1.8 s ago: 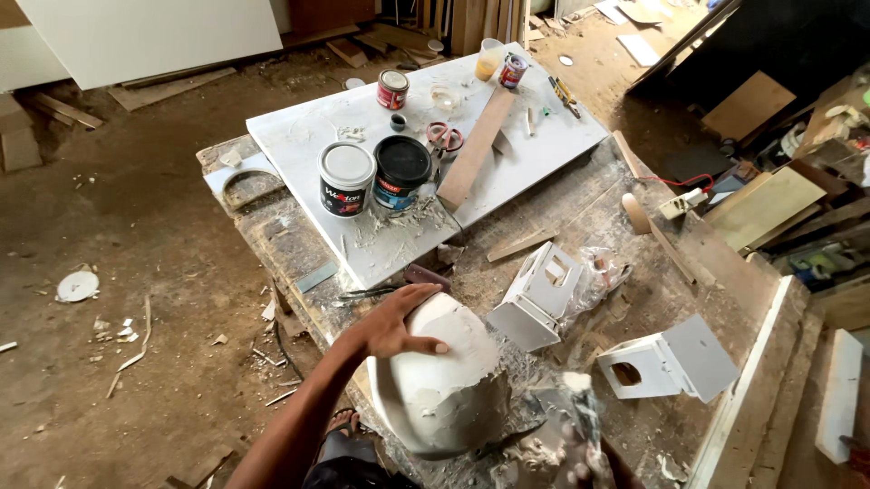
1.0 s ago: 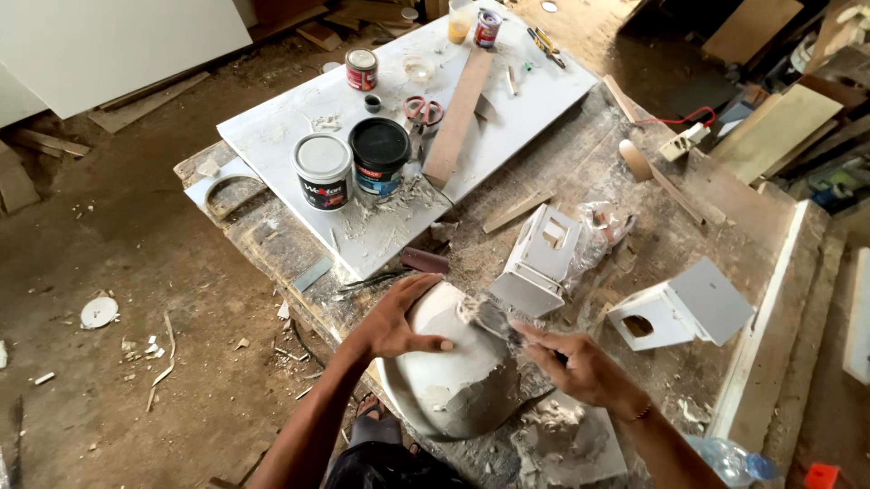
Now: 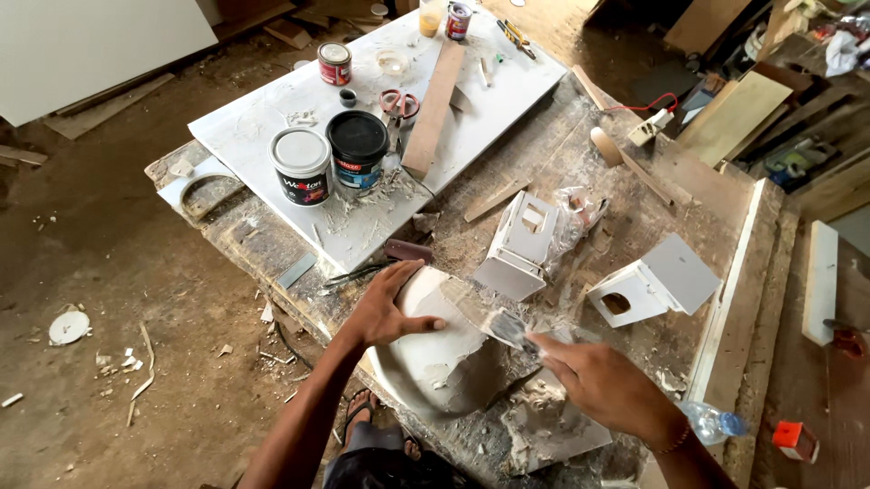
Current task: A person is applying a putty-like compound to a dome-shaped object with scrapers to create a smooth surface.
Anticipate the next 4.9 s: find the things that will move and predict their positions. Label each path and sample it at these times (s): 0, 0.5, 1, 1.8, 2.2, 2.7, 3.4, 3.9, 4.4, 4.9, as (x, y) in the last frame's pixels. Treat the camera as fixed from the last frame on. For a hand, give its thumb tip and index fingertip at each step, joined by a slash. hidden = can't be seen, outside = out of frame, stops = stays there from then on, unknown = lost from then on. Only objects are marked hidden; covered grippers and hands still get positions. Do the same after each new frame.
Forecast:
metal putty scraper: (514, 333) (531, 329) (533, 364) (504, 362) (499, 365) (531, 364) (518, 364) (528, 416) (551, 449) (583, 468)
left hand: (438, 325)/(420, 261) (435, 325)/(418, 263) (437, 328)/(423, 264) (436, 329)/(425, 264) (439, 332)/(429, 267) (421, 348)/(425, 272) (418, 345)/(432, 269) (418, 335)/(430, 268) (423, 340)/(436, 273) (426, 341)/(437, 273)
right hand: (543, 355)/(525, 328) (554, 352)/(537, 326) (557, 394)/(544, 360) (521, 409)/(522, 375) (522, 421)/(521, 389) (558, 383)/(534, 365) (552, 389)/(523, 371) (540, 454)/(541, 425) outside/(556, 460) (590, 488)/(577, 463)

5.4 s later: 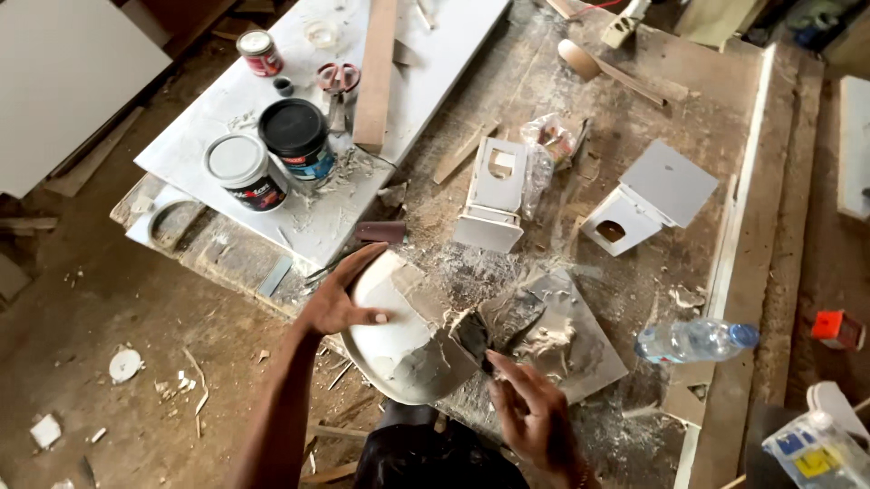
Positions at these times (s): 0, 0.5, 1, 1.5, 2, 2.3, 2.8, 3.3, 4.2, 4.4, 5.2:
white dome-shaped shell: (406, 330) (405, 326) (403, 327) (411, 328) (409, 329) (412, 333) (402, 339) (397, 349) (397, 336) stops
metal putty scraper: (476, 340) (475, 327) (479, 343) (473, 349) (461, 354) (536, 423) (499, 302) (456, 310) (458, 241) (437, 268) (464, 270)
left hand: (384, 318)/(386, 245) (386, 315)/(384, 243) (388, 313)/(388, 242) (387, 317)/(389, 247) (387, 313)/(387, 246) (388, 317)/(380, 250) (370, 295)/(370, 260) (375, 289)/(375, 259) (373, 283)/(373, 254) (379, 282)/(377, 255) (377, 284)/(384, 256)
right hand: (494, 387)/(491, 356) (493, 384)/(491, 352) (494, 393)/(491, 363) (488, 397)/(490, 371) (484, 401)/(484, 376) (525, 425)/(522, 397) (540, 319)/(516, 293) (501, 274)/(471, 295) (495, 247)/(468, 242) (491, 261)/(458, 262) (495, 320)/(480, 284)

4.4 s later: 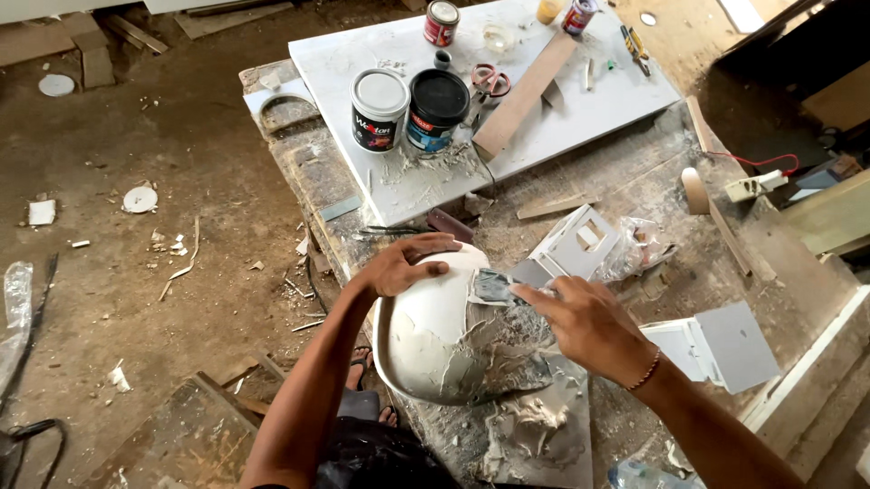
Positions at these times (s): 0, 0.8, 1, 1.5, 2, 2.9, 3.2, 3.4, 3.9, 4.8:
metal putty scraper: (499, 288) (530, 305) (499, 294) (513, 368) (501, 395) (506, 318) (496, 429) (509, 387) (512, 371) (483, 341)
right hand: (552, 313)/(521, 295) (533, 365)/(536, 325) (501, 342)/(506, 306) (504, 426)/(515, 383) (497, 451)/(504, 409) (503, 376)/(505, 346) (482, 486)/(495, 445) (493, 438)/(496, 408) (497, 432)/(515, 396) (482, 388)/(479, 364)

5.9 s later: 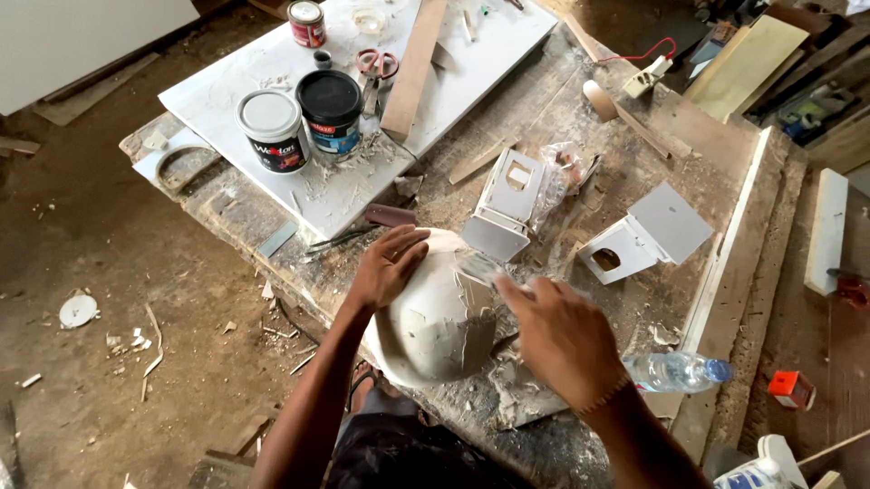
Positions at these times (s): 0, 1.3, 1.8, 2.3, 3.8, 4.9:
metal putty scraper: (484, 270) (533, 320) (505, 386) (489, 353) (545, 365) (482, 303)
left hand: (424, 249)/(429, 236) (418, 250)/(418, 232) (415, 250)/(417, 233) (416, 249)/(411, 230) stops
right hand: (532, 312)/(501, 279) (530, 378)/(541, 336) (512, 431)/(514, 394) (490, 385)/(498, 359) (548, 402)/(540, 370) (506, 348)/(495, 312)

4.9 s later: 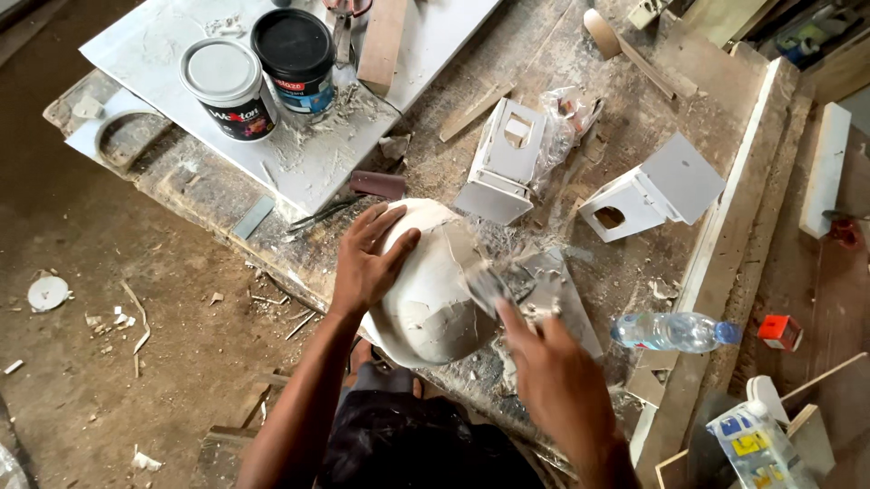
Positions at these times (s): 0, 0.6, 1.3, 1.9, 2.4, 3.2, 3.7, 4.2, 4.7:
metal putty scraper: (489, 291) (470, 249) (495, 318) (491, 339) (527, 365) (505, 241) (546, 344) (514, 326) (463, 232)
right hand: (519, 340)/(504, 300) (499, 292)/(488, 256) (519, 362)/(508, 321) (517, 381)/(500, 329) (549, 405)/(536, 354) (531, 290)/(520, 253) (562, 389)/(551, 338) (531, 375)/(526, 329) (506, 282)/(477, 244)

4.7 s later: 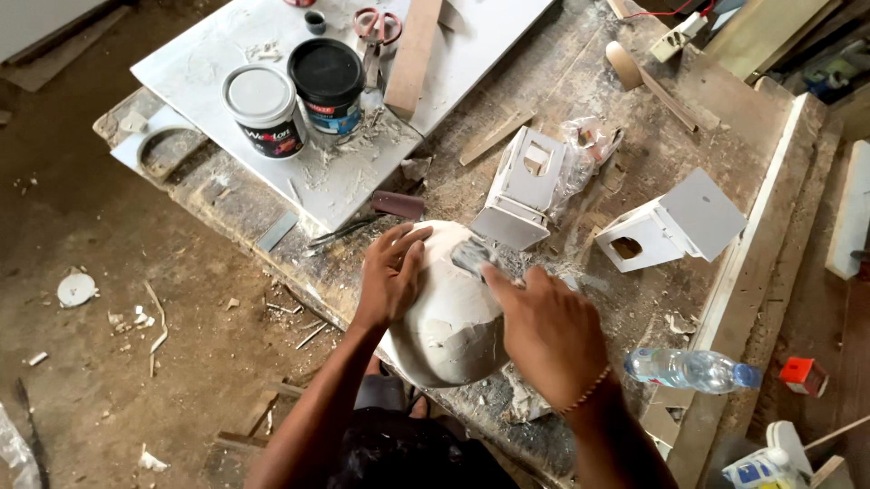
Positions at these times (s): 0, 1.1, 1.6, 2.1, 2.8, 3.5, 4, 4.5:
white dome-shaped shell: (443, 306) (439, 316) (436, 315) (434, 318) (421, 326) stops
metal putty scraper: (476, 259) (482, 247) (496, 252) (495, 248) (446, 290) (486, 295) (538, 376) (513, 375)
left hand: (419, 246)/(427, 232) (408, 248)/(421, 239) (412, 251)/(418, 238) (406, 254)/(409, 240) (431, 239)/(419, 237) (433, 233)/(431, 231) (437, 234)/(439, 232) (433, 235)/(432, 237)
right hand: (516, 312)/(490, 272) (529, 249)/(493, 244) (556, 245)/(502, 241) (541, 248)/(502, 239) (503, 297)/(470, 290) (511, 344)/(505, 311) (543, 425)/(545, 390) (524, 417)/(520, 380)

